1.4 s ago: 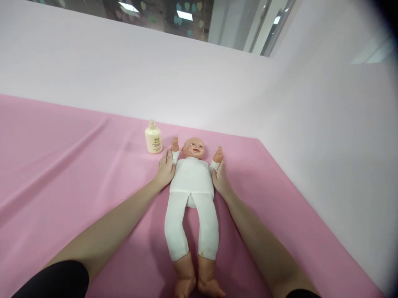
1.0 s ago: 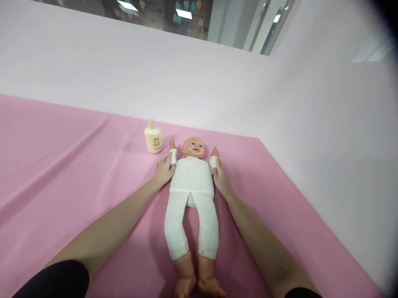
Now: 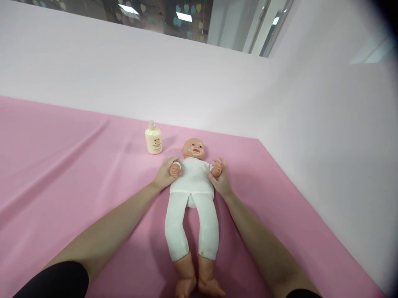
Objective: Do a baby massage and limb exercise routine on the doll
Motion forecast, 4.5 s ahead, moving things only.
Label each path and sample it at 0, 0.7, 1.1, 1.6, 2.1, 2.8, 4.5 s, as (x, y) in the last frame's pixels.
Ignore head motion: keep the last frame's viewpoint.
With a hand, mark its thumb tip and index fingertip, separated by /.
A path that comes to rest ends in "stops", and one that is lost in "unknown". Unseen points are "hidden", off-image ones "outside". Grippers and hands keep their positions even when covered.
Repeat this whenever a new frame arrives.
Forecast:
left hand: (183, 170)/(180, 161) (156, 153)/(155, 148) (151, 152)/(153, 152) (161, 155)/(155, 150) (162, 154)/(162, 154) (168, 156)/(165, 155) (181, 166)/(180, 159)
right hand: (209, 172)/(219, 157) (230, 167)/(247, 164) (231, 171)/(250, 163) (217, 184)/(234, 174) (205, 236)/(211, 208) (198, 273)/(188, 268) (228, 206)/(205, 210)

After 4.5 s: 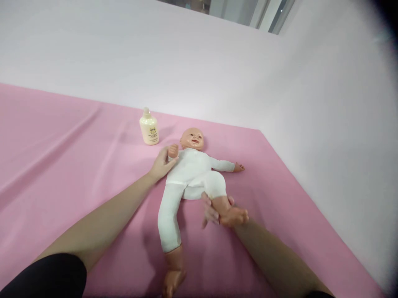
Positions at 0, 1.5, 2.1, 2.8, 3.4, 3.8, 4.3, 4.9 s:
left hand: (179, 158)/(178, 150) (182, 164)/(185, 158) (165, 147)/(162, 145) (176, 163)/(184, 157) (176, 157)/(177, 150) (166, 149)/(164, 148) (176, 164)/(188, 162) (169, 151)/(168, 146)

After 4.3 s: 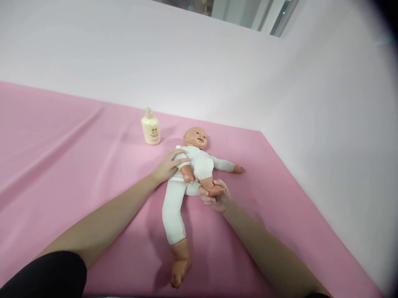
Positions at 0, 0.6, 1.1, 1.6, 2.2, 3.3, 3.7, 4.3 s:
left hand: (177, 164)/(189, 162) (171, 150)/(169, 146) (171, 151)/(170, 145) (183, 166)/(190, 160) (162, 147)/(164, 142) (183, 171)/(189, 159) (173, 151)/(171, 149) (175, 153)/(172, 148)
right hand: (211, 181)/(198, 182) (218, 220)/(187, 220) (238, 240)/(214, 251) (215, 179)/(202, 186) (220, 210)/(194, 210) (209, 174)/(197, 182) (218, 215)/(194, 218) (232, 199)/(210, 208)

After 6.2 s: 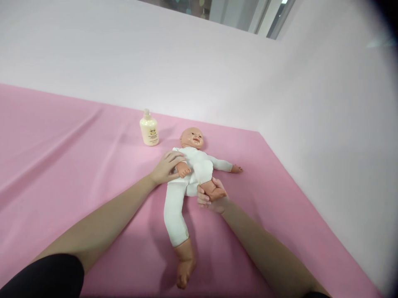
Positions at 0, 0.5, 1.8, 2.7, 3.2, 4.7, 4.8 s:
left hand: (184, 173)/(187, 161) (184, 176)/(189, 164) (183, 176)/(189, 164) (183, 175)/(190, 165) (182, 175)/(190, 165) (165, 149)/(163, 142) (171, 154)/(170, 146)
right hand: (211, 176)/(205, 192) (208, 176)/(202, 191) (207, 176)/(200, 191) (207, 177)/(199, 192) (205, 179)/(196, 193) (216, 205)/(199, 216) (213, 186)/(202, 200)

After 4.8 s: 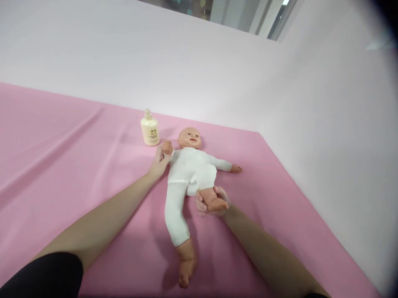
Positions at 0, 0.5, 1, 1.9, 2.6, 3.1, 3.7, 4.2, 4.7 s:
left hand: (172, 153)/(171, 146) (182, 172)/(187, 161) (155, 146)/(155, 139) (180, 169)/(185, 159) (165, 149)/(164, 142) (168, 152)/(166, 144) (179, 167)/(188, 160) (161, 147)/(156, 137) (164, 150)/(159, 143)
right hand: (213, 186)/(202, 200) (205, 176)/(197, 190) (211, 218)/(194, 225) (209, 175)/(201, 188) (213, 210)/(193, 220) (220, 207)/(202, 218) (208, 179)/(195, 189) (210, 208)/(189, 222) (207, 206)/(193, 208)

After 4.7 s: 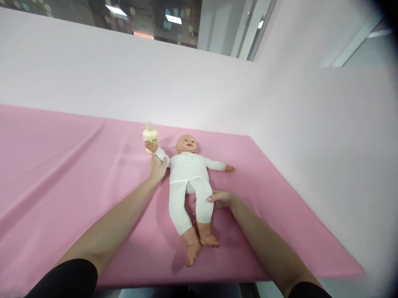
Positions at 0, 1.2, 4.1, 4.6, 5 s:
left hand: (165, 157)/(161, 151) (177, 199)/(185, 200) (176, 176)/(181, 190) (179, 188)/(186, 200) unknown
right hand: (207, 200)/(195, 204) (225, 164)/(221, 162) (197, 173)/(197, 164) (222, 160)/(217, 158) (216, 160)/(221, 152)

